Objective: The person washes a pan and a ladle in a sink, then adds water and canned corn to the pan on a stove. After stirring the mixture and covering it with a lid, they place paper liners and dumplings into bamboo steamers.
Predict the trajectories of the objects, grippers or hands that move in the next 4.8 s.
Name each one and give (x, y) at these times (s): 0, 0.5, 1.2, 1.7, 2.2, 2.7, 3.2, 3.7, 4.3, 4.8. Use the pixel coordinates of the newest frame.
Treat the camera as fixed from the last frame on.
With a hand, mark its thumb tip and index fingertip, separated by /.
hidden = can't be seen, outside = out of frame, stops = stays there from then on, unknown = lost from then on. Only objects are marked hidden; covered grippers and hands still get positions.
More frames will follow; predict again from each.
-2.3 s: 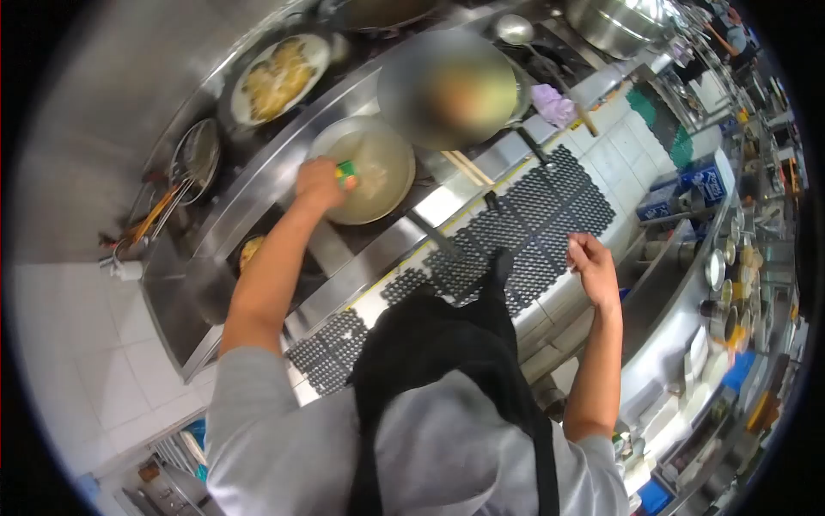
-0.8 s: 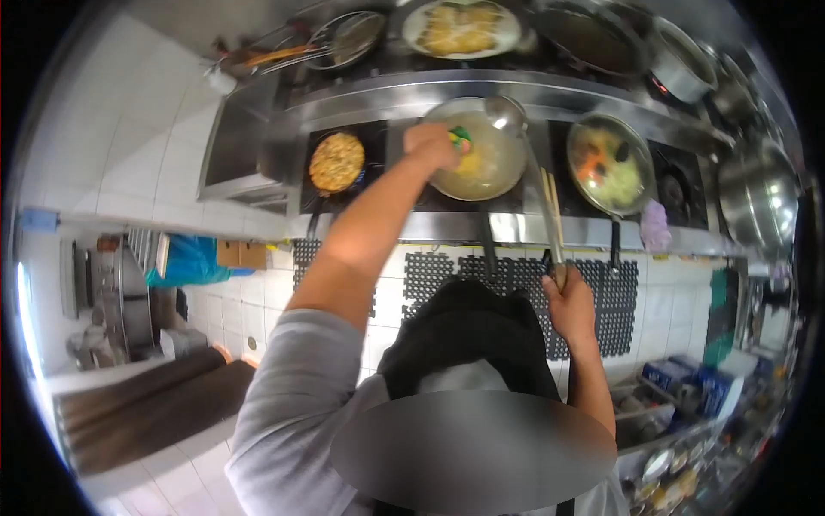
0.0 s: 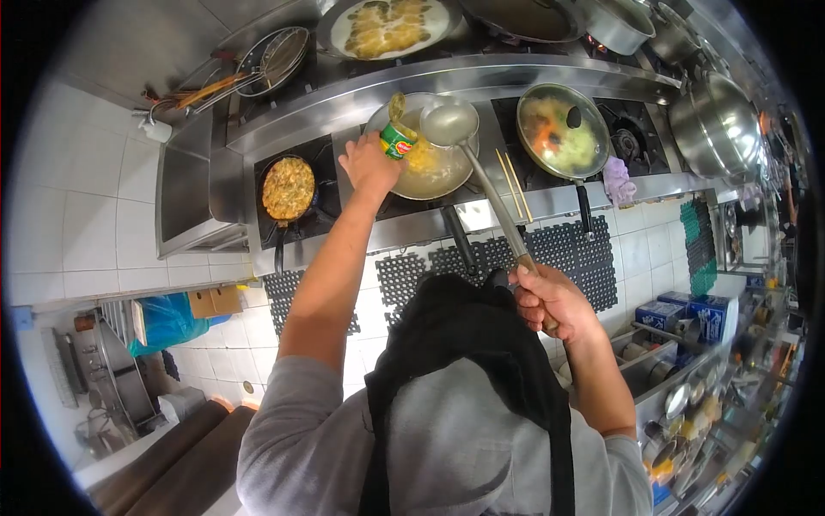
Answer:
green corn can: (398, 139) (405, 145) (406, 145) (417, 123) (399, 146) (408, 134) (401, 134) (393, 133) (397, 141) (393, 177)
long metal ladle: (487, 191) (478, 182) (499, 186) (502, 187) (499, 191) (483, 167) (513, 155) (508, 182) (515, 194) (548, 199)
left hand: (404, 162)/(379, 136) (415, 170)/(389, 148) (404, 170)/(386, 148) (407, 138)/(395, 113) (406, 167)/(382, 147) (421, 156)/(392, 132) (422, 157)/(395, 123) (405, 157)/(384, 124) (388, 154)/(383, 130) (417, 187)/(373, 175)
right hand: (521, 265)/(516, 282) (504, 282)/(511, 295) (515, 280)/(524, 282) (516, 271)/(529, 270) (519, 267)/(528, 285) (515, 293)/(532, 291) (527, 289)/(538, 289) (525, 292)/(534, 295) (527, 284)/(532, 288) (585, 271)/(592, 278)

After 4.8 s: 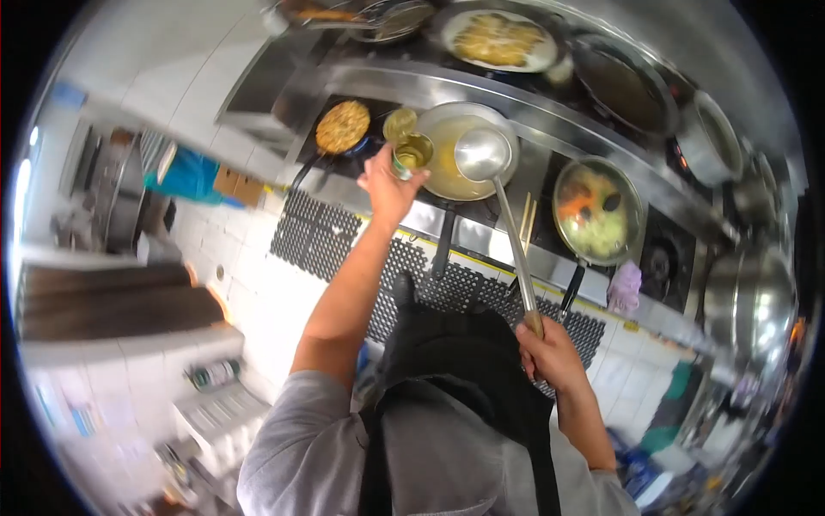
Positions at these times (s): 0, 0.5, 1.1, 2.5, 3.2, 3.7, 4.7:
green corn can: (411, 155) (286, 348) hidden hidden hidden hidden hidden
green corn can: hidden (350, 505) (350, 505) (314, 292) (331, 231) (267, 222) (250, 224)
long metal ladle: (511, 232) (325, 314) (254, 391) (537, 226) (333, 153) stops
left hand: (426, 174)/(396, 145) (300, 356)/(271, 348) (352, 495)/(361, 508) (336, 295)/(312, 277) (351, 236)/(324, 217) (286, 237)/(279, 205) (265, 246)/(275, 214)
right hand: (519, 327)/(524, 339) (404, 355)/(419, 355) (297, 385)/(308, 383) (513, 281)/(514, 295) (355, 242)/(368, 222) (271, 221)/(255, 199) (250, 219)/(237, 214)

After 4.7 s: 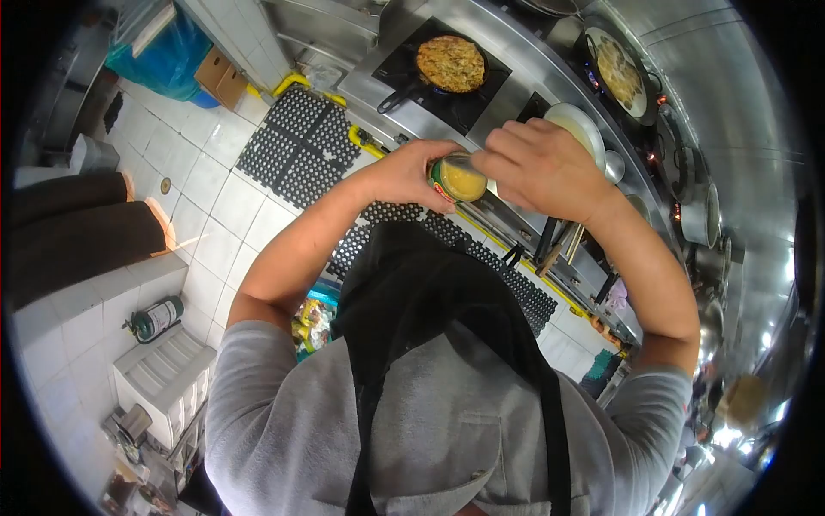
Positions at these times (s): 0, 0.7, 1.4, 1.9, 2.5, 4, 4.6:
green corn can: (458, 178) (491, 172) (313, 229) (326, 203) (595, 146) (599, 162) (613, 157)
long metal ladle: (612, 170) (612, 170) (612, 170) (612, 170) (612, 170) (630, 246) (622, 245)
left hand: (450, 210)/(468, 168) (482, 203)/(497, 155) (334, 247)/(307, 208) (348, 229)/(329, 183) (589, 172)/(591, 138) (584, 166)/(589, 150) (599, 163)/(600, 139)
right hand: (500, 183)/(486, 168) (534, 155)/(535, 155) (317, 174)/(321, 176) (363, 131)/(362, 147) (573, 262)/(579, 266) (612, 291)/(600, 295) (594, 297)/(597, 297)

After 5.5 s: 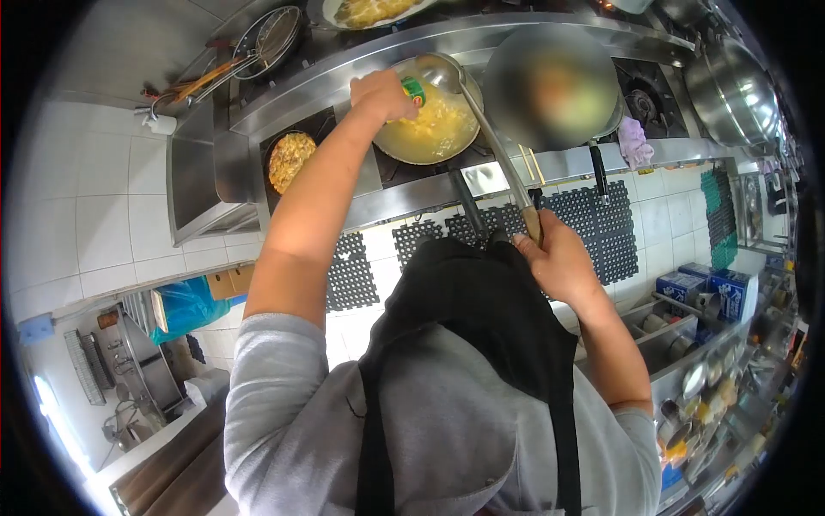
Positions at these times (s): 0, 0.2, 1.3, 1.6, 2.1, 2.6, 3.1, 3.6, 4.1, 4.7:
green corn can: (410, 93) (407, 92) (407, 95) (406, 104) (413, 95) (402, 95) (418, 81) (423, 73) (422, 99) (375, 101)
long metal ladle: (492, 142) (490, 138) (483, 137) (495, 134) (508, 142) (508, 151) (517, 135) (515, 117) (523, 142) (524, 126)
left hand: (410, 113)/(394, 97) (408, 116)/(391, 96) (421, 122)/(392, 102) (417, 127)/(392, 106) (402, 117)/(392, 92) (405, 117)/(383, 94) (430, 110)/(401, 98) (438, 102)/(406, 90) (428, 123)/(406, 106) (412, 88)/(399, 74)
right hand: (521, 235)/(535, 231) (520, 231)/(536, 226) (518, 252)/(519, 248) (522, 243)/(524, 242) (527, 234)/(535, 229) (534, 216)/(526, 227) (554, 247)/(544, 245) (564, 256)/(564, 241) (562, 229)/(565, 232) (573, 216)/(578, 205)

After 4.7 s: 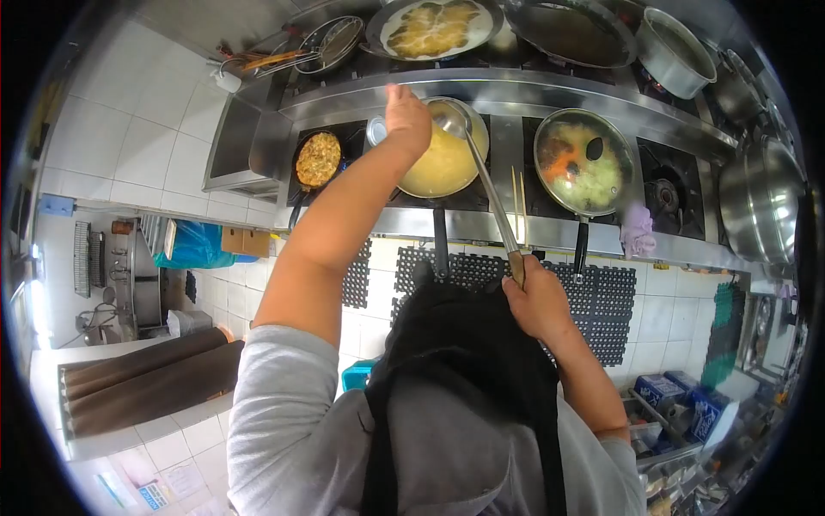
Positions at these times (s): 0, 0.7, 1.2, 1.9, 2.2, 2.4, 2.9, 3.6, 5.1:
green corn can: (382, 130) (313, 286) hidden hidden hidden hidden hidden hidden hidden
long metal ladle: (486, 184) (440, 205) (294, 219) (213, 156) (225, 144) (228, 129) (230, 110) (232, 99) (216, 163)
left hand: (415, 126)/(410, 111) (329, 291)/(299, 273) (338, 411)/(318, 412) (190, 155)/(197, 162) (238, 88)/(245, 91) (243, 77)/(247, 76) (241, 92)/(247, 87) (231, 79)/(235, 83) (219, 161)/(219, 169)
right hand: (509, 280)/(523, 272) (485, 289)/(473, 280) (333, 305)/(336, 289) (212, 165)/(210, 176) (223, 153)/(223, 164) (223, 148)/(225, 153) (234, 89)/(238, 89) (239, 92)/(238, 102) (211, 200)/(220, 194)

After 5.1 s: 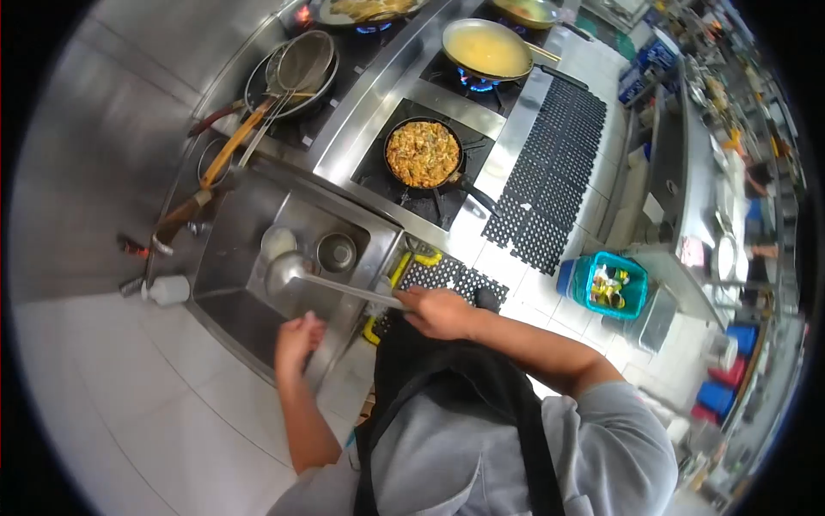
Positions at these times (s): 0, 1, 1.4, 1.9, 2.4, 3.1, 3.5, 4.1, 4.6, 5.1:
long metal ladle: (338, 285) (429, 451) (451, 462) (452, 480) (446, 460) (450, 442) (445, 452) (428, 427) (436, 396) (447, 370)
small black frying pan with omelette: (423, 155) (433, 144) (294, 238) (270, 289) (289, 279) (196, 252) (296, 271) (419, 144) (424, 152) (427, 154)
left hand: (311, 312)/(320, 324) (452, 478)/(454, 475) (469, 483)/(468, 483) (480, 494)/(480, 492) (477, 482)/(477, 480) (479, 464)/(478, 462) (474, 470)/(473, 468) (463, 448)/(460, 448) (468, 434)/(465, 435) (453, 387)/(443, 389)
right hand: (404, 319)/(401, 299) (475, 198)/(479, 213) (382, 292)/(396, 308) (322, 334)/(337, 339) (332, 310)/(349, 317) (239, 292)/(259, 304) (345, 308)/(360, 318) (469, 189)/(475, 205) (472, 185)/(474, 200) (572, 303)/(580, 303)

